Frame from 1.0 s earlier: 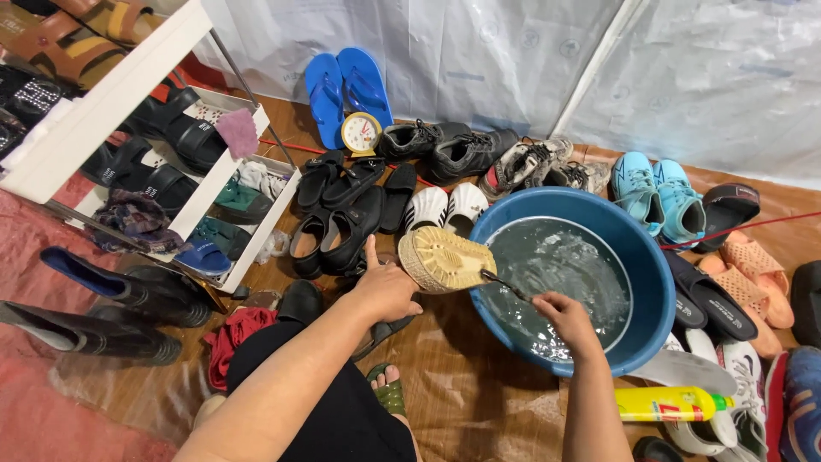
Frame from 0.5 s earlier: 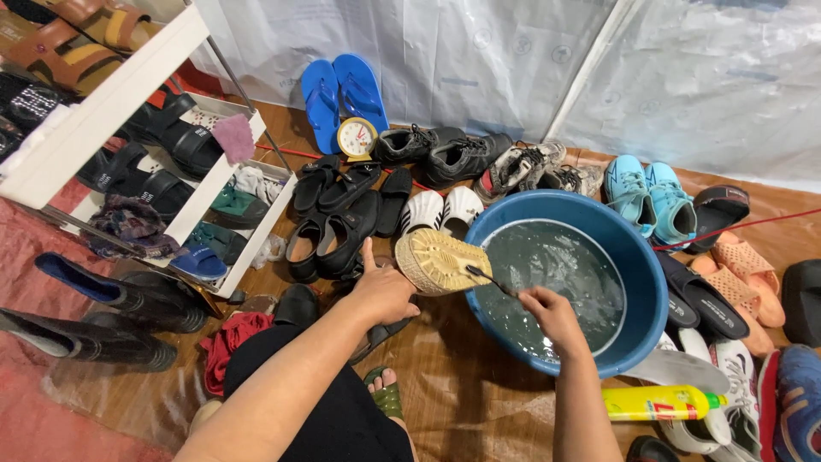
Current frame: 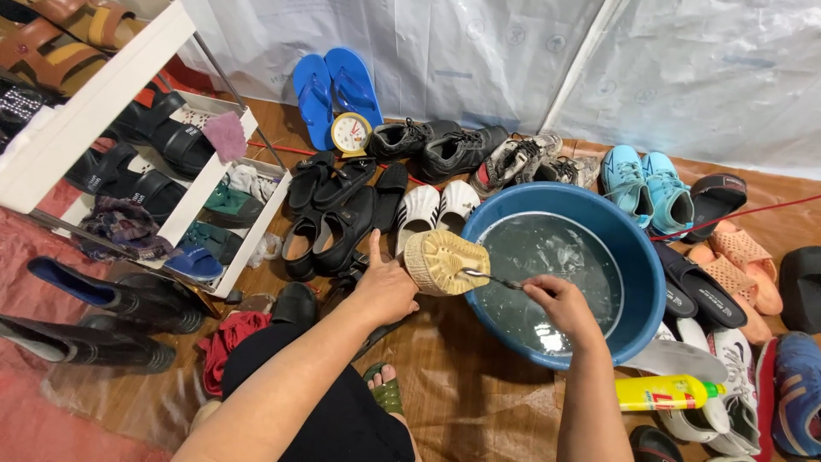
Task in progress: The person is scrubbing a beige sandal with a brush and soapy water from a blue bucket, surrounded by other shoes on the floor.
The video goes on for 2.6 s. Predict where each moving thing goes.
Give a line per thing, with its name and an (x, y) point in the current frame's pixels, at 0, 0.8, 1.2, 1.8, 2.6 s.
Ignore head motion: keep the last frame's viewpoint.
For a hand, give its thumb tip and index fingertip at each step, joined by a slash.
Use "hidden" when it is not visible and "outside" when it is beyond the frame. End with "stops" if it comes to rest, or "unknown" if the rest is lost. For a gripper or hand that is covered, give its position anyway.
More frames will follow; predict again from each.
black toothbrush: (494, 278) (511, 271) (496, 264) (479, 240) (530, 277)
left hand: (417, 307)/(413, 280) (417, 305)/(419, 278) (415, 302)/(422, 266) (414, 296)/(423, 263) (416, 307)/(418, 286)
right hand: (522, 292)/(524, 288) (538, 288)/(538, 285) (522, 274)/(522, 268) (515, 207)/(521, 222) (559, 278)/(562, 276)

